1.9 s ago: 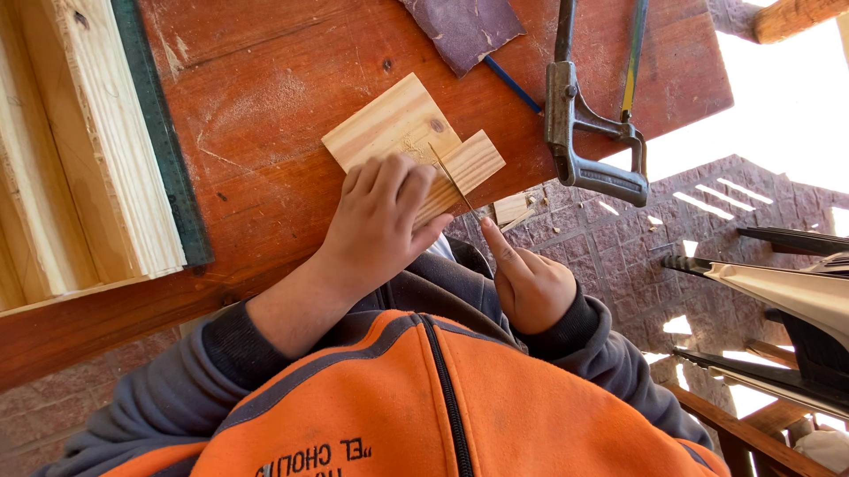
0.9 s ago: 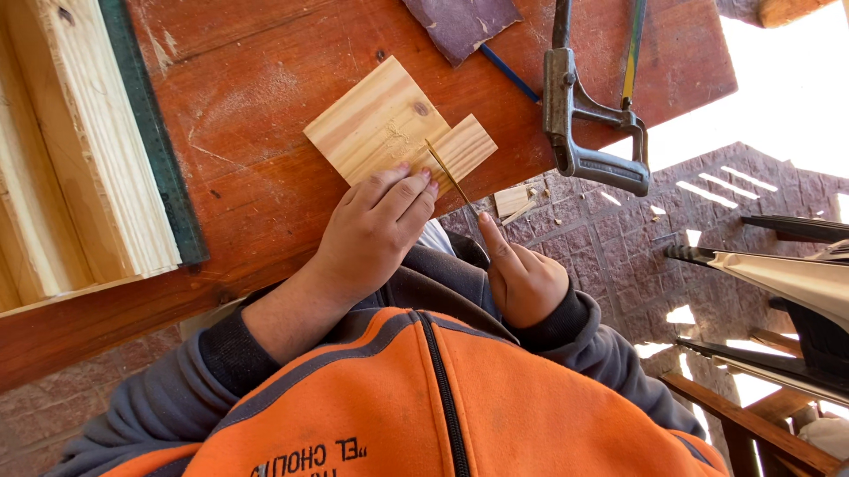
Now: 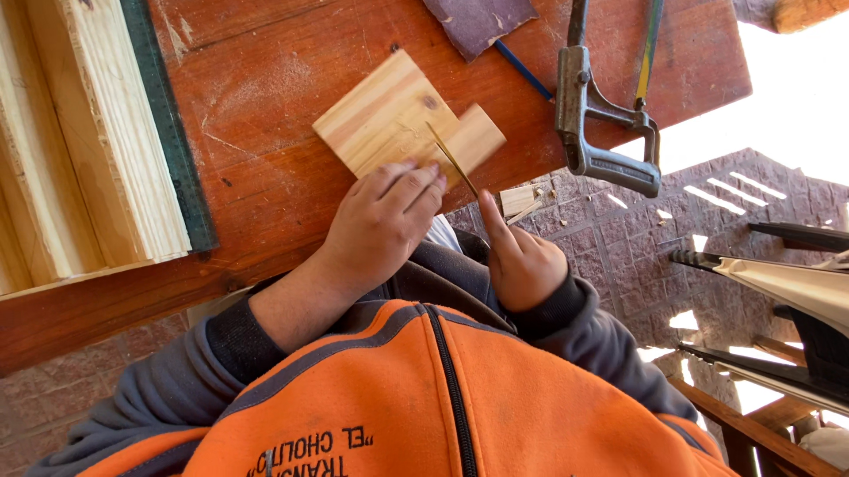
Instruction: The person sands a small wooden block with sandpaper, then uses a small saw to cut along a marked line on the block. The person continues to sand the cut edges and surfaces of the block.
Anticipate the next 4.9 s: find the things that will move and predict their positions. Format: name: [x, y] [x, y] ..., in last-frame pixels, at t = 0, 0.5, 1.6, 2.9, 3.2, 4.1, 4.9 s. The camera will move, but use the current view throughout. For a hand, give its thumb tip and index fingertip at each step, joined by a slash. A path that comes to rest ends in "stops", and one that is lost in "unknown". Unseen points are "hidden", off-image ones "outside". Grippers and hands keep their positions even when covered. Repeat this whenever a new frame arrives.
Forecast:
narrow wooden strip: [448, 155] [446, 153] [436, 142] [416, 144] [379, 128] [403, 137] [402, 135]
yellow and green hacksaw blade: [464, 179] [467, 184] [452, 169] [470, 150] [450, 60] [421, 153] [433, 170]
square pine board: [394, 129] [393, 126] [378, 118] [370, 118] stops
left hand: [444, 198]/[448, 184] [436, 195]/[443, 179] [426, 187]/[433, 172] [413, 182]/[418, 167] [354, 141]/[358, 105] [404, 173]/[390, 134] [403, 170]/[392, 143]
right hand: [497, 239]/[477, 199] [506, 244]/[481, 206] [487, 234]/[468, 194] [508, 222]/[484, 170] [476, 160]/[476, 80] [456, 230]/[432, 169] [477, 236]/[444, 185]

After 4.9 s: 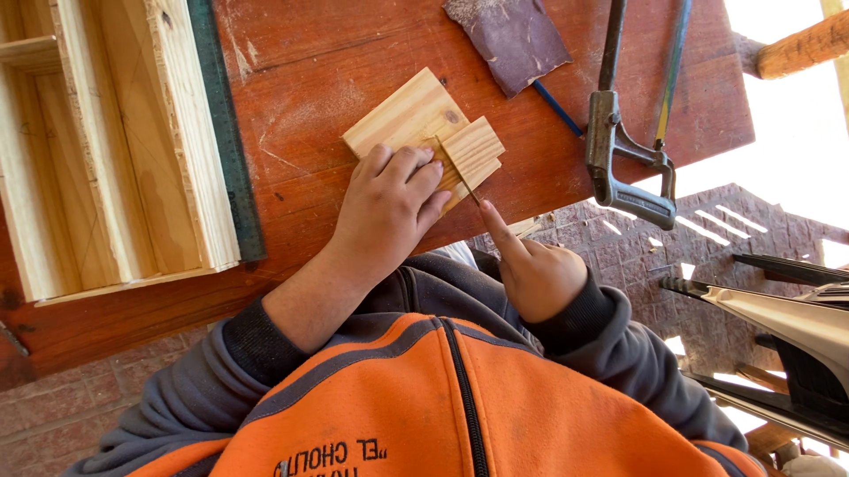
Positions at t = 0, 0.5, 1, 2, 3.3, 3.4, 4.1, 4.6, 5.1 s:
narrow wooden strip: [450, 160] [450, 156] [445, 149] [447, 148] [435, 139] [434, 142] [431, 140] [432, 143] [440, 142]
yellow and green hacksaw blade: [471, 193] [478, 194] [479, 192] [464, 169] [460, 164] [470, 178] [437, 147] [460, 163] [467, 167]
square pine board: [419, 143] [420, 142] [411, 136] [413, 131] [403, 126] stops
left hand: [447, 192]/[440, 167] [448, 187]/[439, 165] [441, 183]/[433, 159] [444, 183]/[432, 161] [438, 175]/[425, 158] [435, 175]/[424, 160] [432, 173]/[421, 163] [431, 178]/[422, 164] [437, 175]/[429, 163]
right hand: [508, 256]/[481, 208] [511, 257]/[484, 213] [509, 255]/[483, 207] [493, 244]/[473, 200] [498, 233]/[472, 190] [510, 241]/[481, 201] [476, 219]/[454, 173] [492, 236]/[463, 190] [501, 242]/[473, 197]

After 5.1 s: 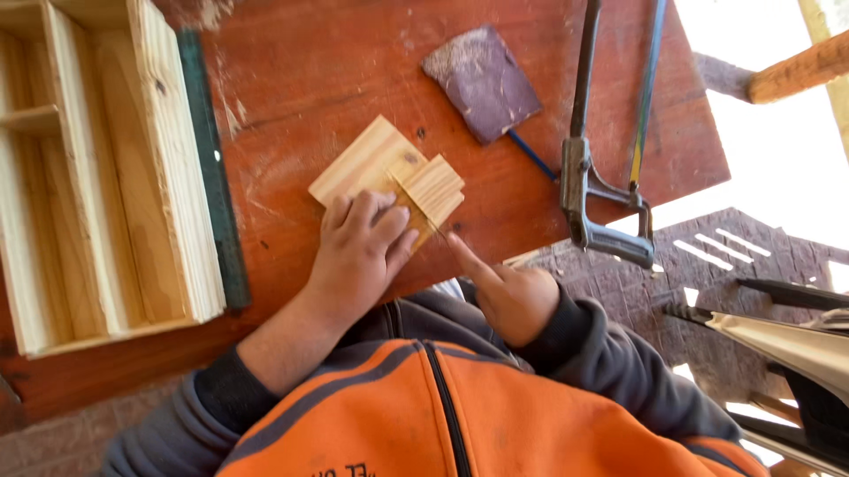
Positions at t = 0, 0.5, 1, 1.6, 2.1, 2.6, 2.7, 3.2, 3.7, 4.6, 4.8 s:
narrow wooden strip: [414, 197] [428, 213] [397, 179] [408, 184] [393, 170] [386, 229] [388, 232] [387, 230] [385, 237] [391, 233] [392, 236]
yellow and green hacksaw blade: [434, 227] [422, 210] [384, 184] [388, 190] [440, 79] [407, 115] stops
square pine board: [385, 182] [397, 193] [408, 205] stops
left hand: [412, 229]/[403, 217] [430, 242]/[416, 229] [397, 221]/[376, 174] [409, 204]/[403, 223] [379, 197]/[386, 171] [364, 228]/[385, 214] [373, 230]/[389, 214] [382, 231]/[381, 221] [379, 242]/[386, 225] [368, 219]/[390, 205] [371, 221]/[391, 207]
right hand: [481, 288]/[451, 245] [464, 275]/[441, 225] [442, 238]/[416, 196] [460, 235]/[432, 203] [473, 152]/[463, 79] [417, 244]/[409, 225] [414, 242]/[406, 227] [399, 229]/[403, 222] [407, 241]/[409, 234] [421, 221]/[418, 203] [420, 225]/[421, 209]

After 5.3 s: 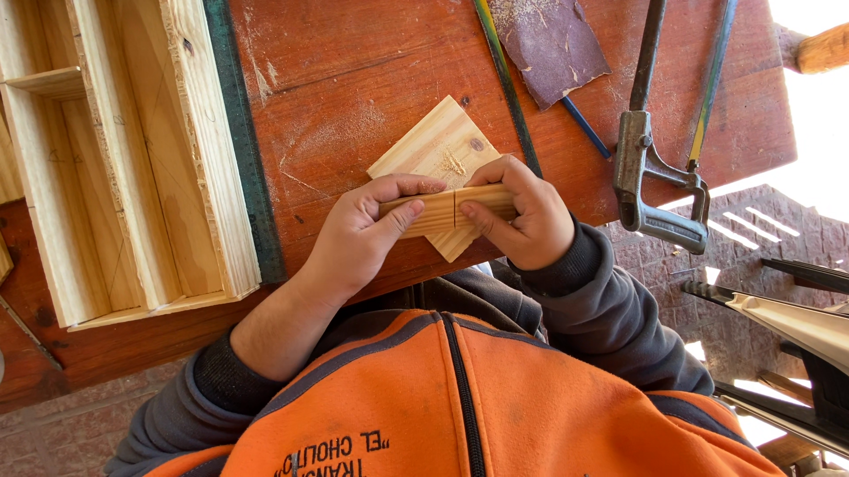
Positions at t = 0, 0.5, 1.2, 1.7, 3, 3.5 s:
narrow wooden strip: [440, 211] [428, 182] [419, 172] [434, 180] [437, 177] [436, 171]
yellow and green hacksaw blade: [508, 86] [511, 83] [479, 99] [451, 157] [460, 209] [452, 209]
left hand: [422, 203]/[439, 184] [427, 199]/[427, 151] [424, 202]/[417, 149] [442, 211]/[427, 173] [441, 202]/[433, 171] [439, 197]/[430, 168]
right hand: [466, 200]/[473, 182] [512, 146]/[524, 125] [535, 167]/[534, 140] [496, 223]/[499, 165] [490, 266]/[471, 203] [495, 258]/[475, 205]

